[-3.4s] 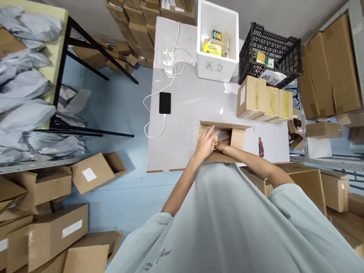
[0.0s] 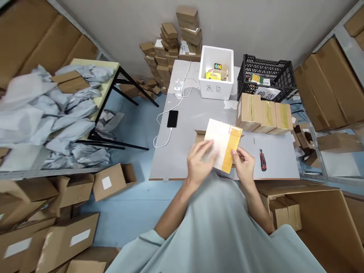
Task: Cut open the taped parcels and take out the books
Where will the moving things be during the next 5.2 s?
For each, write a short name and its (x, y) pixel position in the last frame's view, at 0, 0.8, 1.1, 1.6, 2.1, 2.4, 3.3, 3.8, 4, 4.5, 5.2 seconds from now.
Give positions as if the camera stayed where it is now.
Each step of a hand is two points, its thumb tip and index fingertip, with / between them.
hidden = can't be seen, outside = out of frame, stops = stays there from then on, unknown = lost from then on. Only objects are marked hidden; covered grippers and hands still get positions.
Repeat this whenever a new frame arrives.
yellow and white book: (223, 145) (219, 148) (221, 133) (228, 147) (229, 142) (227, 150) (231, 147) (226, 143) (223, 144) (222, 142) (227, 135)
left hand: (217, 150)/(213, 139) (227, 154)/(223, 156) (236, 157)/(239, 155) (229, 152)/(227, 147) (231, 150)/(230, 149) (226, 149)/(234, 149) (230, 151)/(227, 151) (225, 150)/(221, 149) (226, 150)/(225, 149) (232, 153)/(225, 139) (231, 152)/(229, 154)
right hand: (232, 150)/(228, 149) (257, 155)/(248, 152) (248, 163)/(246, 150) (261, 154)/(251, 153) (263, 152)/(255, 149) (262, 153)/(256, 150) (258, 154)/(254, 154) (253, 155)/(250, 158) (264, 150)/(260, 148) (253, 157)/(248, 156) (259, 152)/(253, 152)

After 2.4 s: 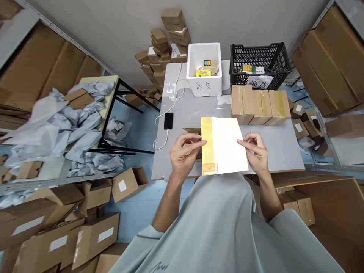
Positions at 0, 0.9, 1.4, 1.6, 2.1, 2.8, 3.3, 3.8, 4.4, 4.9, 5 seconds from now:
yellow and white book: (224, 146) (228, 142) (222, 139) (220, 141) (218, 138) (223, 131) (238, 131) (227, 138) (210, 68) (205, 65) (205, 65)
left hand: (200, 143)/(206, 142) (205, 145)/(205, 145) (202, 145)/(200, 144) (201, 144)/(203, 144) (210, 147)/(202, 134) (209, 146)/(210, 149) (222, 152)/(226, 147) (205, 140)/(207, 142) (182, 65)/(181, 72) (171, 142)/(173, 143) (176, 147)/(179, 149)
right hand: (242, 145)/(235, 142) (239, 146)/(237, 146) (233, 147)/(233, 151) (244, 141)/(242, 139) (232, 149)/(229, 149) (239, 144)/(238, 144) (223, 148)/(223, 149) (230, 143)/(232, 136) (215, 71)/(219, 68) (232, 145)/(233, 146) (230, 150)/(231, 150)

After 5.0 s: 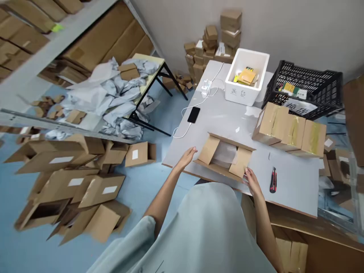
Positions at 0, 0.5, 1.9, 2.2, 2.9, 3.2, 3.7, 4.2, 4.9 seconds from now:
open cardboard box: (225, 156) (178, 165) (95, 166) (109, 165) (135, 176) stops
left hand: (197, 147)/(198, 149) (162, 163)/(173, 162) (43, 195)/(49, 193) (51, 191)/(56, 190) (32, 197)/(36, 196) (21, 192)/(26, 191) (49, 189)/(59, 186) (110, 196)/(126, 190) (216, 178)/(223, 173)
right hand: (246, 169)/(245, 167) (208, 176)/(214, 166) (50, 169)/(63, 163) (64, 163)/(75, 161) (43, 175)/(52, 176) (20, 182)/(33, 181) (37, 204)/(58, 198) (102, 217)/(124, 205) (222, 219)/(247, 222)

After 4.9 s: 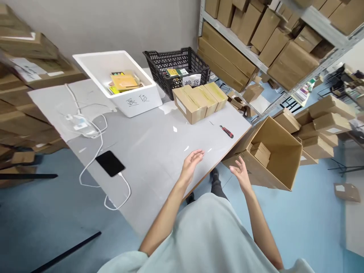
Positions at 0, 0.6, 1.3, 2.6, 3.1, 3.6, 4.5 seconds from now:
taped cardboard parcel: (216, 95) (216, 91) (217, 95) (187, 163) (187, 163) (189, 156) (187, 152)
left hand: (203, 154)/(202, 151) (222, 110)/(216, 110) (225, 115)/(219, 116) unknown
right hand: (231, 167)/(239, 155) (216, 104)/(226, 96) (218, 106)/(223, 98) (207, 163)/(195, 146) (204, 163)/(198, 156) unknown

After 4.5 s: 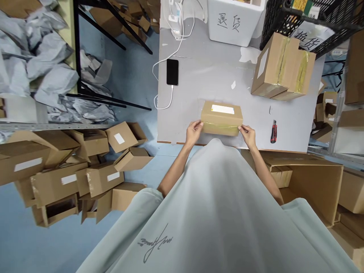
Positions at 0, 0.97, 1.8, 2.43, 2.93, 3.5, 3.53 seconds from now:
left hand: (201, 122)/(202, 121) (206, 133)/(201, 122) (204, 124)/(204, 123) (204, 131)/(205, 125) (202, 121)/(202, 122) (196, 122)/(198, 124) (196, 122)/(198, 124)

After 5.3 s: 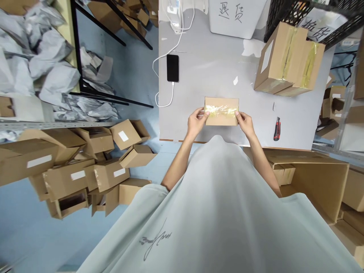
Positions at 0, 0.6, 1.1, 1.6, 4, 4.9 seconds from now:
taped cardboard parcel: (221, 111) (222, 111) (222, 111) (219, 108) (223, 119) (227, 122)
taped cardboard parcel: (280, 58) (280, 58) (280, 58) (280, 58) (324, 62) (309, 60)
taped cardboard parcel: (309, 66) (309, 66) (309, 66) (309, 66) hidden (339, 67)
red and black utility knife: (277, 129) (277, 129) (277, 129) (277, 129) (277, 129) (256, 119)
left hand: (209, 111)/(206, 109) (208, 130)/(211, 125) (212, 111)/(213, 106) (206, 120)/(208, 111) (294, 82)/(284, 74) (210, 119)/(209, 116)

